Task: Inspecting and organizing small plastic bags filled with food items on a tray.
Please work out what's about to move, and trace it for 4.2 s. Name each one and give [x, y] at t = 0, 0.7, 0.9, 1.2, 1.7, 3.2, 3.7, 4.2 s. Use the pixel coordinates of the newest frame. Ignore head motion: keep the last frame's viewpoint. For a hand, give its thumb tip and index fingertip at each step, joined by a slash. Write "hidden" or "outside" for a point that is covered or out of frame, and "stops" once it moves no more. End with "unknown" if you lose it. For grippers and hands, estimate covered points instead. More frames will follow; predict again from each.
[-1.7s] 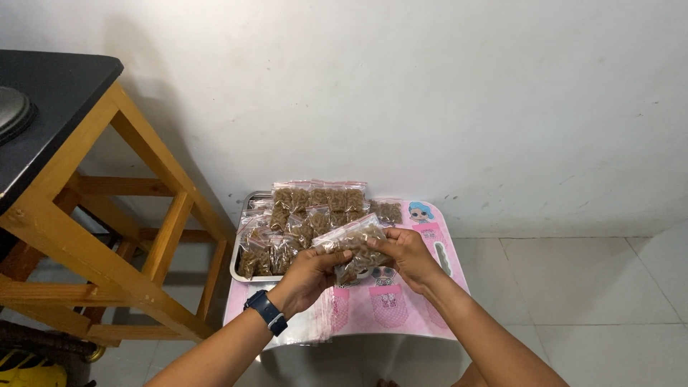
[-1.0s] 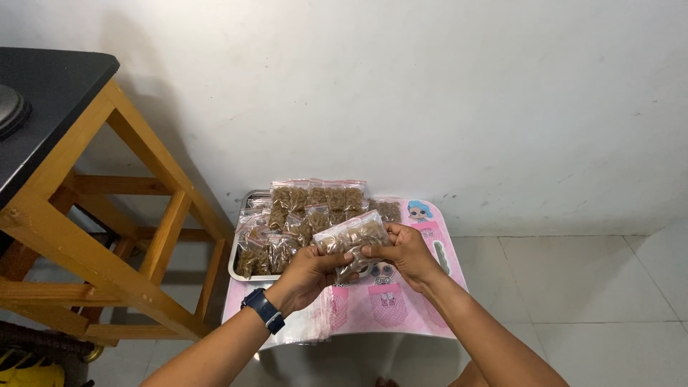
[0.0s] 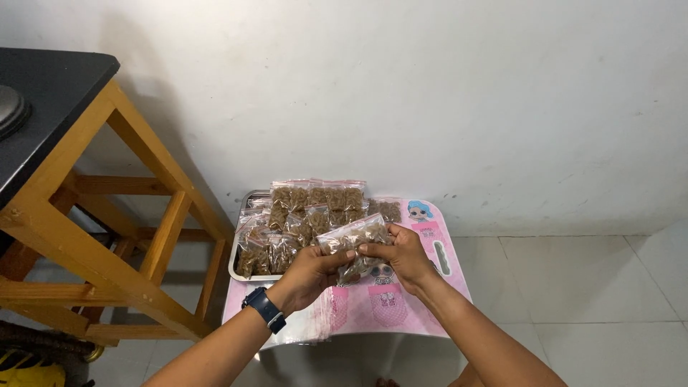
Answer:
left hand: [352, 256]/[350, 256] [344, 250]/[343, 250] [343, 250]/[343, 252] [351, 248]/[353, 255] [352, 251]/[347, 256] [353, 259]/[343, 244] [357, 263]/[348, 250] [356, 261]/[349, 250]
right hand: [360, 252]/[368, 234] [370, 241]/[372, 233] [370, 243]/[373, 235] [376, 238]/[381, 229] [373, 238]/[378, 228] [371, 242]/[376, 232] [376, 230]/[375, 237] [368, 244]/[372, 235]

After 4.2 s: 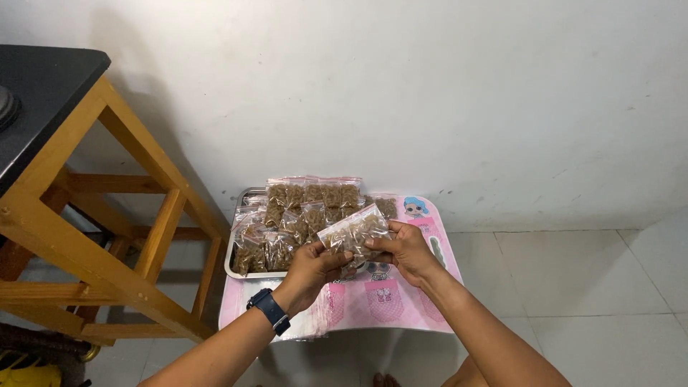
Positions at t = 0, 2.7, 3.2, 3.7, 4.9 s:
clear zip bag filled with brown food packets: [355, 235] [413, 194] [411, 198] [396, 228] [396, 228]
clear zip bag with red seal: [296, 319] [296, 319] [296, 319] [296, 319] [306, 291]
right hand: [365, 241]/[369, 231] [404, 224]/[406, 211] [396, 227]/[404, 211] [351, 275]/[347, 268] [312, 289]/[310, 289]

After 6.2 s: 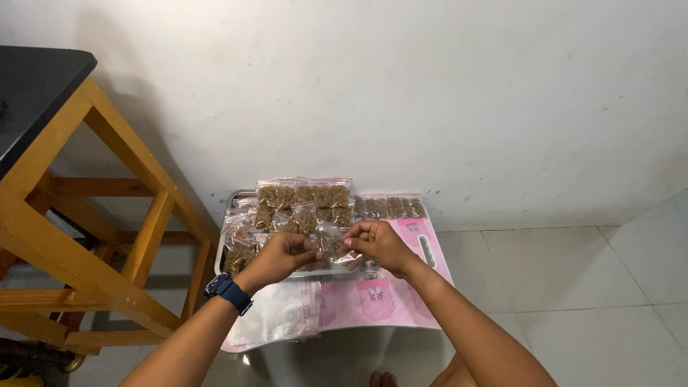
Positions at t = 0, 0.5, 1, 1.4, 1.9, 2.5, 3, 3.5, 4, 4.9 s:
clear zip bag with red seal: [331, 247] [332, 247] [332, 246] [327, 235] [325, 235] [326, 238] [326, 239] [330, 242] [307, 221] [319, 221]
left hand: [319, 257]/[318, 256] [323, 264]/[314, 260] [326, 256]/[318, 255] [343, 282]/[334, 237] [319, 227]/[309, 232] [304, 225]/[318, 216] [307, 221]/[324, 223] [327, 244]/[325, 234] [287, 213]/[290, 213] [292, 225]/[287, 217]
right hand: [345, 243]/[344, 240] [350, 228]/[347, 230] [345, 235]/[343, 244] [345, 241]/[344, 228] [349, 242]/[364, 211] [351, 229]/[347, 228] [350, 245]/[327, 232] [350, 249]/[325, 233] [364, 210]/[354, 214] [325, 255]/[328, 223]

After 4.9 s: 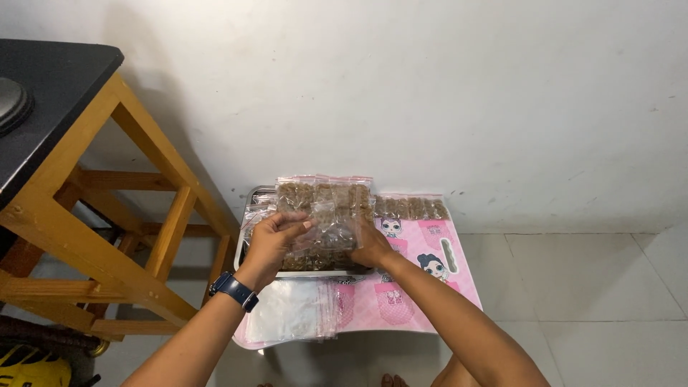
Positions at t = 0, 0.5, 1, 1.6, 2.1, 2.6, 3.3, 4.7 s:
clear zip bag with red seal: [337, 219] [338, 222] [340, 223] [342, 224] [343, 228] [345, 234] [345, 229] [344, 226]
small packet of brown food: [357, 247] [362, 234] [387, 216] [382, 221] [359, 228] [348, 248] [347, 244] [344, 239]
left hand: [311, 225]/[305, 216] [315, 230]/[307, 219] [316, 227]/[310, 218] [324, 227]/[317, 218] [327, 230]/[321, 222] [330, 230]/[330, 230] [339, 234]/[338, 236] [340, 242]/[337, 231]
right hand: [342, 254]/[345, 222] [354, 248]/[357, 231] [388, 218]/[393, 206] [382, 223]/[390, 210] [366, 228]/[365, 218] [379, 210]/[346, 231] [351, 249]/[347, 233] [361, 237]/[360, 223]

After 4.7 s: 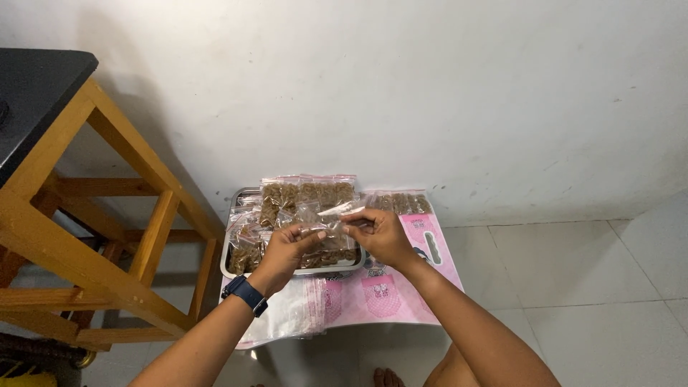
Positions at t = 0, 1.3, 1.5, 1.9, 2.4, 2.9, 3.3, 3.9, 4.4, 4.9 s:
small packet of brown food: [327, 233] [317, 225] [318, 225] [317, 228] [312, 232] [318, 234] [322, 242] stops
small packet of brown food: hidden hidden hidden [352, 239] [373, 210] [369, 207] [356, 209] [346, 213] [342, 214] [336, 218]
left hand: [324, 237]/[321, 227] [311, 235]/[303, 219] [308, 238]/[302, 226] [313, 239]/[307, 222] [310, 240]/[303, 220] [315, 243]/[310, 219] [323, 248]/[318, 223] [326, 250]/[322, 226] stops
right hand: [344, 231]/[342, 217] [354, 236]/[358, 227] [349, 238]/[355, 228] [349, 242]/[350, 232] [377, 209]/[379, 209] [389, 204]/[395, 203] [376, 208]/[381, 208] [366, 217]/[369, 206] [364, 223]/[364, 209] [375, 199]/[355, 212]

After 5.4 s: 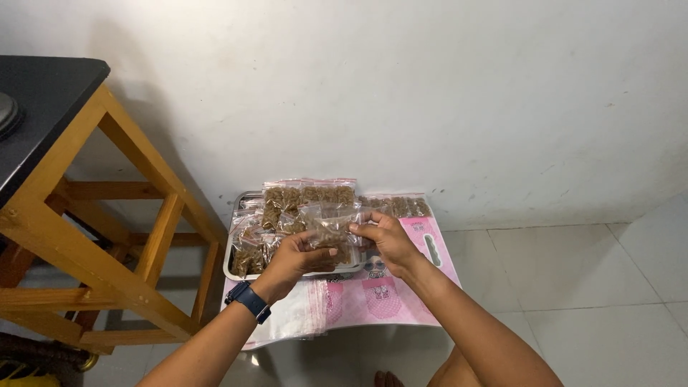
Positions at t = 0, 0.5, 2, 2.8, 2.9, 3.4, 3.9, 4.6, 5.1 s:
clear zip bag with red seal: [331, 231] [328, 231] [324, 223] [318, 217] [318, 215] [317, 217] [324, 222] [316, 220] [318, 224]
small packet of brown food: [328, 249] [326, 249] [324, 248] [319, 239] [319, 236] [317, 238] [322, 244] stops
small packet of brown food: [334, 224] [331, 224] [323, 224] [314, 216] [314, 213] [313, 215] [317, 221] stops
small packet of brown food: hidden hidden hidden [337, 259] [337, 257] [336, 257] [356, 229] [374, 200] [356, 203]
left hand: [333, 255]/[330, 238] [333, 253]/[330, 241] [316, 227]/[316, 232] [308, 224]/[308, 222] [307, 224]/[307, 222] [308, 225]/[306, 221] [317, 234]/[310, 229] [316, 227]/[311, 225] [323, 231]/[316, 226]
right hand: [349, 228]/[353, 223] [348, 227]/[346, 225] [385, 195]/[377, 194] [340, 256]/[343, 256] [335, 254]/[337, 254] [331, 252]/[335, 252] [342, 238]/[343, 217] [373, 202]/[386, 180] [359, 200]/[369, 186]

